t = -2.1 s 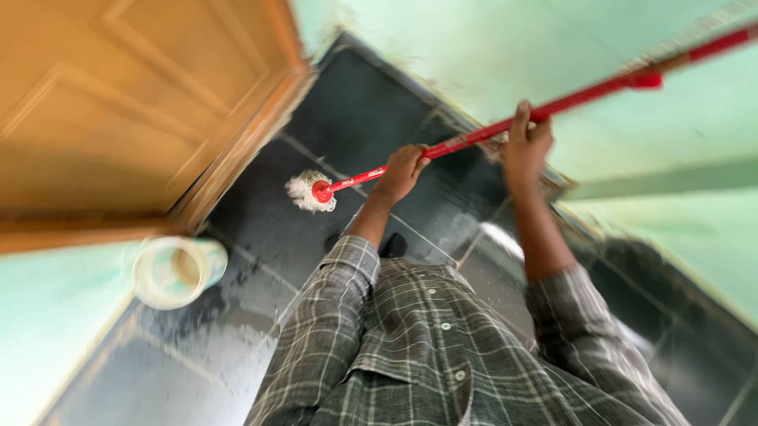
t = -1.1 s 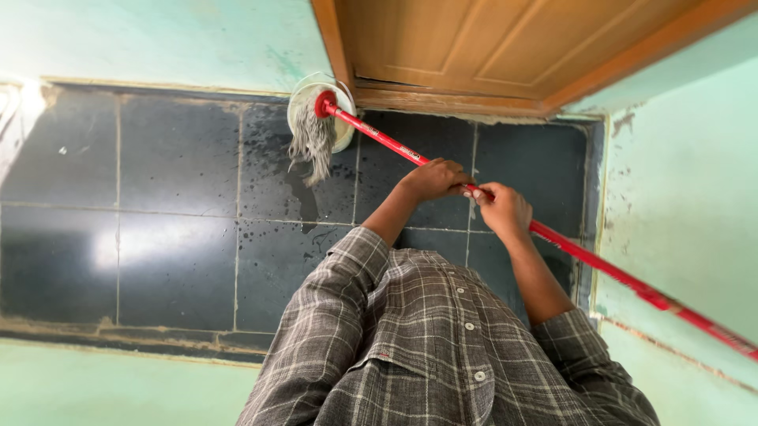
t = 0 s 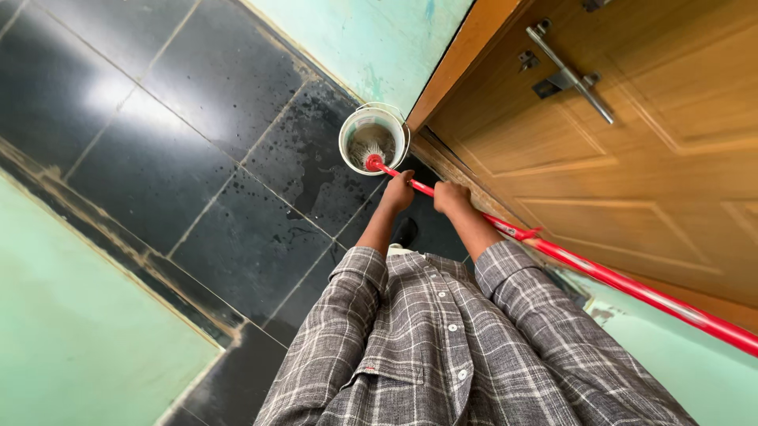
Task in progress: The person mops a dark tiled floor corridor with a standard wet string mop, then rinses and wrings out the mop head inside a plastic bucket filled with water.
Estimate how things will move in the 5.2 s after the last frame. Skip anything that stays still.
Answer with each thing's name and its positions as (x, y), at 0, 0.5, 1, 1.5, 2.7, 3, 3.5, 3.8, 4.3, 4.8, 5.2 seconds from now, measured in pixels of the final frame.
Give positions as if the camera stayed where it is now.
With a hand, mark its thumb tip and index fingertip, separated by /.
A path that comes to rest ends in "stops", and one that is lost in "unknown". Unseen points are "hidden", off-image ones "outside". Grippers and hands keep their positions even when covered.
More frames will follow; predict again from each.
red-handled string mop: (456, 205) (437, 197) (438, 204) (440, 188) (476, 206) (476, 212) (443, 187) (429, 182) (454, 191) (479, 223) (475, 216)
left hand: (409, 182)/(413, 169) (404, 187)/(405, 179) (403, 193)/(404, 186) (405, 189)/(405, 182) (449, 181)/(442, 174) (459, 190)/(452, 179) (430, 188)/(426, 183) (408, 190)/(404, 185) (411, 181)/(405, 177) (448, 186)/(451, 192) (457, 193)/(456, 192)
right hand: (442, 201)/(441, 194) (423, 191)/(425, 192) (441, 210)/(440, 210) (444, 197)/(444, 190) (506, 226)/(496, 219) (501, 233)/(494, 224) (451, 194)/(453, 191) (427, 177)/(434, 184) (469, 201)/(462, 193) (502, 247)/(496, 229) (493, 235)/(486, 220)

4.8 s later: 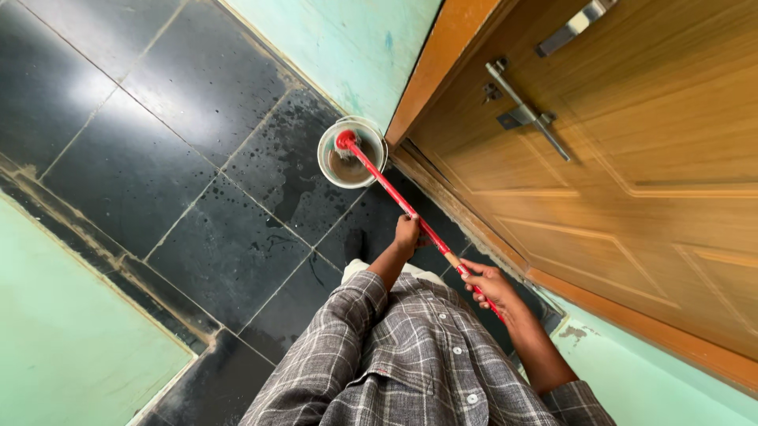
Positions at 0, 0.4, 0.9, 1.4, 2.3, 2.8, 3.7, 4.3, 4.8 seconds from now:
red-handled string mop: (445, 251) (443, 243) (409, 215) (404, 208) (452, 236) (443, 230) (412, 202) (426, 219) (435, 220)
left hand: (418, 212)/(421, 218) (426, 220)/(426, 217) (381, 218)/(380, 212) (361, 221)/(362, 214) (420, 203)/(428, 208) (429, 213)/(427, 215) (376, 210)/(380, 211) (388, 175)/(392, 177) (405, 187)/(404, 187)
right hand: (465, 279)/(462, 259) (459, 263)/(454, 248) (418, 223)/(417, 217) (410, 213)/(407, 211) (481, 267)/(475, 248) (463, 249)/(457, 237) (420, 209)/(422, 214) (484, 266)/(477, 264) (478, 266)/(466, 262)

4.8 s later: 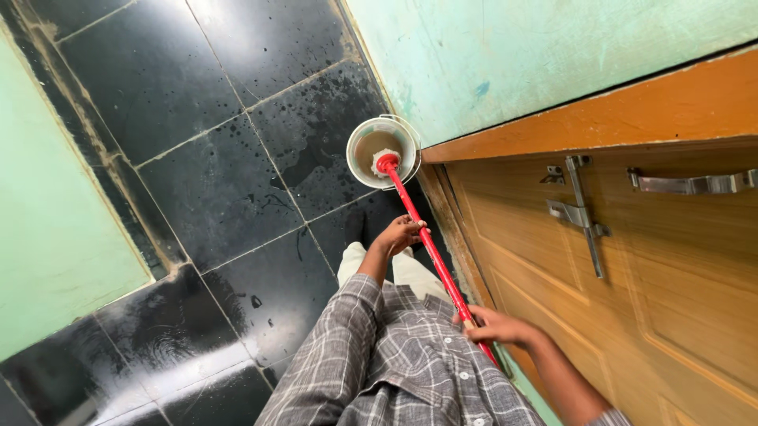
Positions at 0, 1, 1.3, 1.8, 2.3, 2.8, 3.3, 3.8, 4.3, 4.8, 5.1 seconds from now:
red-handled string mop: (441, 267) (424, 232) (430, 233) (439, 223) (431, 222) (420, 220) (423, 221) (435, 209) (422, 225) (409, 226) (421, 209)
left hand: (424, 221)/(423, 219) (430, 250)/(430, 237) (441, 250)/(440, 239) (361, 161)/(393, 163) (391, 134)/(400, 140) (407, 141)/(399, 151) (388, 130)/(397, 144) (372, 121)/(397, 116) (406, 134)/(390, 136) (399, 132)/(382, 138) (366, 126)/(385, 134)
right hand: (463, 334)/(452, 322) (410, 123)/(375, 146) (383, 137)/(372, 150) (400, 138)/(381, 146) (400, 134)/(386, 148) (383, 151)/(382, 162) (389, 149)/(394, 161) (414, 135)/(395, 147) (389, 159)/(389, 168) (380, 147)/(375, 150) (391, 128)/(373, 137)

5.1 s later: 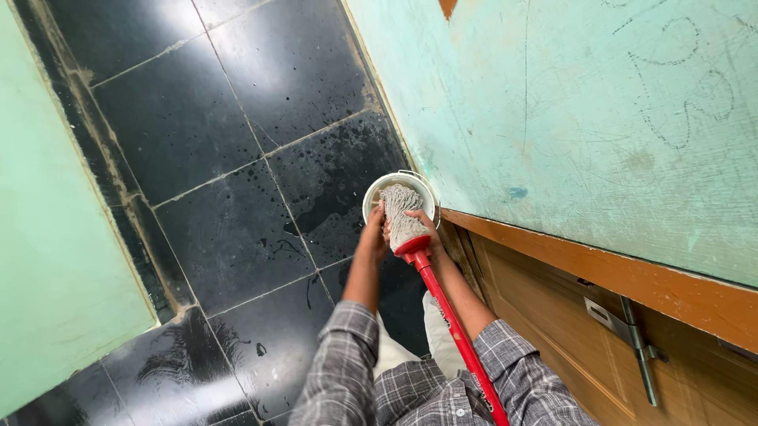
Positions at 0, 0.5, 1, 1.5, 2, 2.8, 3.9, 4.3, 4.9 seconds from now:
red-handled string mop: (438, 296) (443, 304) (426, 304) (424, 305) (435, 301) (435, 308) (410, 304) (430, 304) (450, 309)
left hand: (381, 199)/(401, 206) (406, 186)/(410, 190) (422, 203)/(383, 189) (429, 208)/(391, 186) (403, 179)/(389, 187) (410, 173)/(417, 179) (437, 194)/(420, 182) (391, 170)/(406, 179) (418, 181)/(421, 164)
right hand: (408, 212)/(389, 220) (414, 228)/(406, 242) (397, 241)/(437, 223) (391, 236)/(435, 222) (408, 230)/(418, 219) (409, 234)/(397, 242) (401, 219)/(426, 207) (417, 217)/(413, 210) (422, 215)/(402, 230)

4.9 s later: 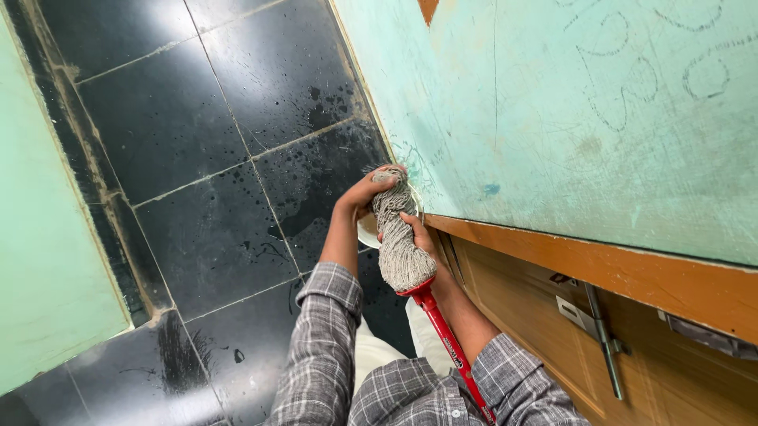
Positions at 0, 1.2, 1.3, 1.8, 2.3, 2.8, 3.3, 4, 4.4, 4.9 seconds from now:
red-handled string mop: (428, 304) (411, 308) (409, 308) (409, 305) (418, 302) (418, 301) (410, 299) (414, 290) (420, 292) (420, 274)
left hand: (400, 179)/(404, 164) (416, 199)/(408, 195) (418, 199)/(406, 197) (420, 197)/(405, 182) (361, 176)/(379, 171) (413, 176)/(407, 173) (416, 187)/(404, 181) (418, 222)/(376, 207) (403, 222)/(401, 212) (359, 186)/(380, 190)
right hand: (403, 212)/(383, 226) (394, 219)/(397, 216) (391, 220)/(398, 215) (397, 223)/(399, 219) (388, 216)/(376, 226) (392, 211)/(387, 214) (394, 215)/(397, 214) (402, 208)/(424, 205) (419, 220)/(409, 218) (400, 231)/(389, 243)

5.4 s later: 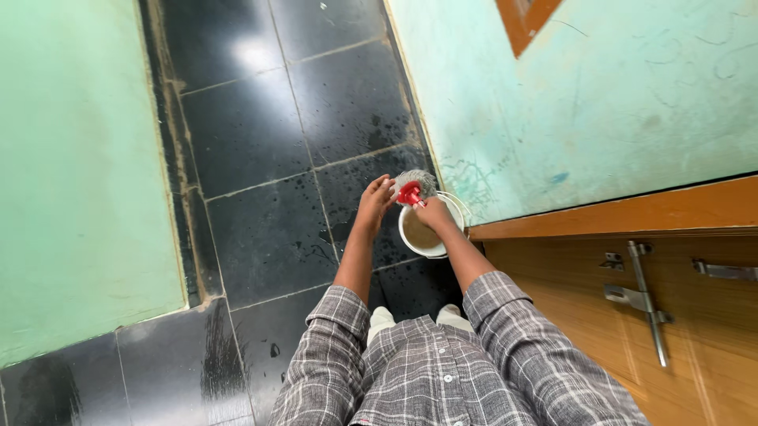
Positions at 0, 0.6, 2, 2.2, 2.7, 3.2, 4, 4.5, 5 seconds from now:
red-handled string mop: (426, 213) (459, 264) (171, 242) (161, 280) (185, 292) (254, 380) outside outside (352, 337)
left hand: (386, 181)/(388, 175) (374, 251)/(393, 237) (229, 260)/(219, 248) (169, 277)/(174, 258) (123, 364)/(107, 312) (252, 378)/(244, 398) outside outside (333, 395)/(335, 392)
right hand: (413, 205)/(419, 206) (340, 226)/(346, 224) (148, 274)/(156, 263) (167, 294)/(168, 285) (191, 293)/(182, 273) (232, 367)/(217, 357) outside (304, 414)/(304, 404) (361, 313)/(354, 304)

